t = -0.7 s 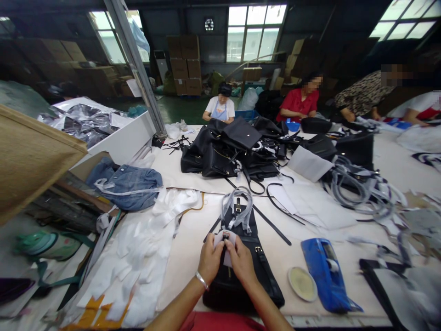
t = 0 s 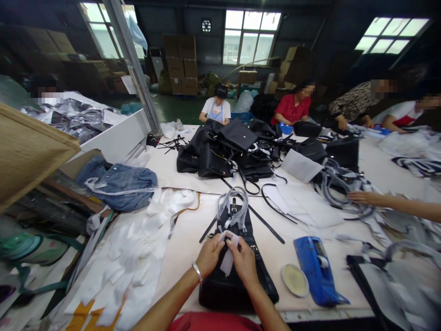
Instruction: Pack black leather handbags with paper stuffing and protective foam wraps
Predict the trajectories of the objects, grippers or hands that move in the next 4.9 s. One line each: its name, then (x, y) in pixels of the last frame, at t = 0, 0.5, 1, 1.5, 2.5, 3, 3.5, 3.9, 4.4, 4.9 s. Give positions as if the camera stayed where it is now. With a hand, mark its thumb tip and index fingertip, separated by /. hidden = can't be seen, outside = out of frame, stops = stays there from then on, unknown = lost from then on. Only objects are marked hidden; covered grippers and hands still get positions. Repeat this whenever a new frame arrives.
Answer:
white foam wrap: (228, 250) (226, 251) (224, 249) (224, 248) (240, 243) (244, 251) (244, 257) (245, 260) (243, 264) (236, 256)
black leather handbag: (236, 264) (232, 267) (231, 268) (232, 264) (235, 260) (256, 253) (260, 257) (261, 261) (259, 272) (247, 264)
left hand: (225, 242)/(230, 233) (224, 240)/(228, 237) (225, 241)/(226, 242) (230, 246)/(232, 239) (239, 250)/(243, 249) (250, 248)/(246, 243) (253, 252)/(244, 246) (254, 256)/(246, 250) (255, 258)/(246, 251) (243, 250)/(239, 247)
right hand: (231, 242)/(229, 240) (234, 243)/(231, 244) (227, 239)/(228, 239) (230, 240)/(233, 242) (243, 236)/(243, 245) (249, 243)/(246, 244) (347, 279)/(346, 284) (345, 290)/(346, 301) (352, 309)/(353, 318) (318, 298)/(312, 299)

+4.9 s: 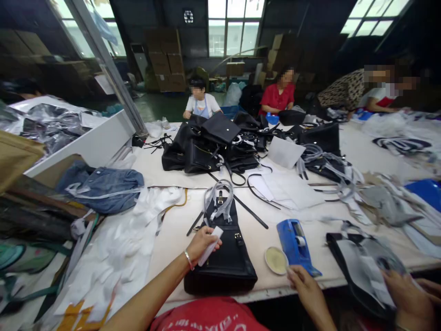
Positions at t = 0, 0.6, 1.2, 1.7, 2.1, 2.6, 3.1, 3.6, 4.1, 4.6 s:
white foam wrap: (212, 244) (214, 237) (211, 233) (206, 238) (201, 237) (199, 238) (210, 240) stops
black leather handbag: (221, 249) (220, 252) (218, 255) (221, 254) (225, 250) (225, 248) (215, 249) (211, 245) stops
left hand: (218, 237)/(216, 235) (220, 234)/(216, 233) (218, 225)/(216, 226) (203, 234)/(209, 241) (200, 237)/(207, 242) (204, 240)/(204, 246) (215, 247)/(214, 249) stops
right hand: (290, 273)/(286, 275) (225, 232)/(223, 225) (222, 224)/(220, 220) (215, 225)/(214, 222) (204, 241)/(204, 238) (203, 250)/(203, 240) (211, 241)/(213, 240) (288, 251)/(284, 247) (318, 267)/(316, 271) unknown

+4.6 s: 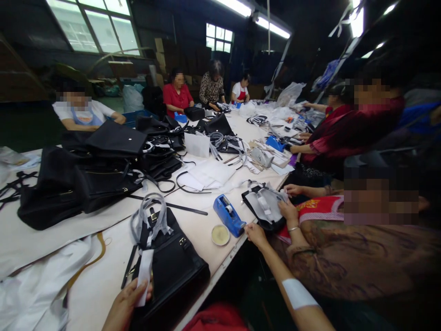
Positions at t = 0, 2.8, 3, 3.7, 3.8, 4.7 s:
white foam wrap: (144, 275) hidden (135, 277) stops
white foam wrap: hidden hidden (192, 197) (160, 262) (164, 259) (142, 280)
black leather handbag: (167, 267) (170, 266) (170, 266) (170, 266) (170, 266) (177, 267)

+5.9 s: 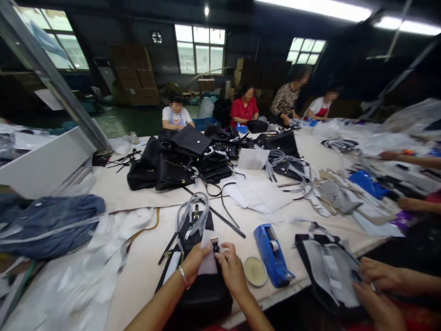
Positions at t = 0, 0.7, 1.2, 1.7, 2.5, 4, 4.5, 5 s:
white foam wrap: (208, 253) (211, 256) (218, 254) (222, 252) (225, 255) (219, 248) (227, 260) (238, 273)
black leather handbag: (195, 274) (189, 282) (190, 280) (189, 283) (189, 281) (204, 220) (198, 230) (191, 242)
left hand: (214, 248)/(217, 245) (217, 250)/(220, 244) (221, 250)/(222, 243) (227, 250)/(226, 244) (226, 249)/(227, 246) unknown
right hand: (220, 256)/(221, 249) (223, 252)/(223, 250) (227, 244)/(228, 231) (228, 238)/(225, 236) (235, 239)/(227, 238) (228, 251)/(230, 253) unknown

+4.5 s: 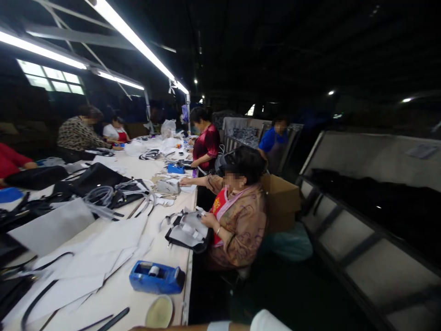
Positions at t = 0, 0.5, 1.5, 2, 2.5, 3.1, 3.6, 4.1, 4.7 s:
left hand: (163, 287)/(160, 278) outside outside outside outside outside outside outside outside

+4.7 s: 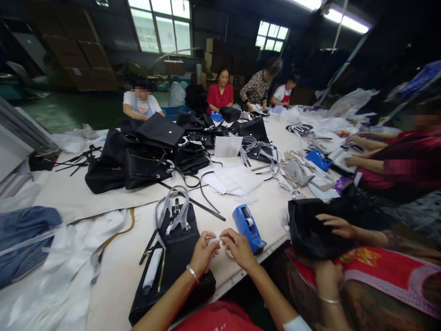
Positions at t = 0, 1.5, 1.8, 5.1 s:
black leather handbag: (172, 265) hidden (174, 253) (185, 213)
right hand: (224, 238)/(221, 240) (220, 237)/(218, 233) (219, 240)/(220, 231) (306, 225)/(297, 224)

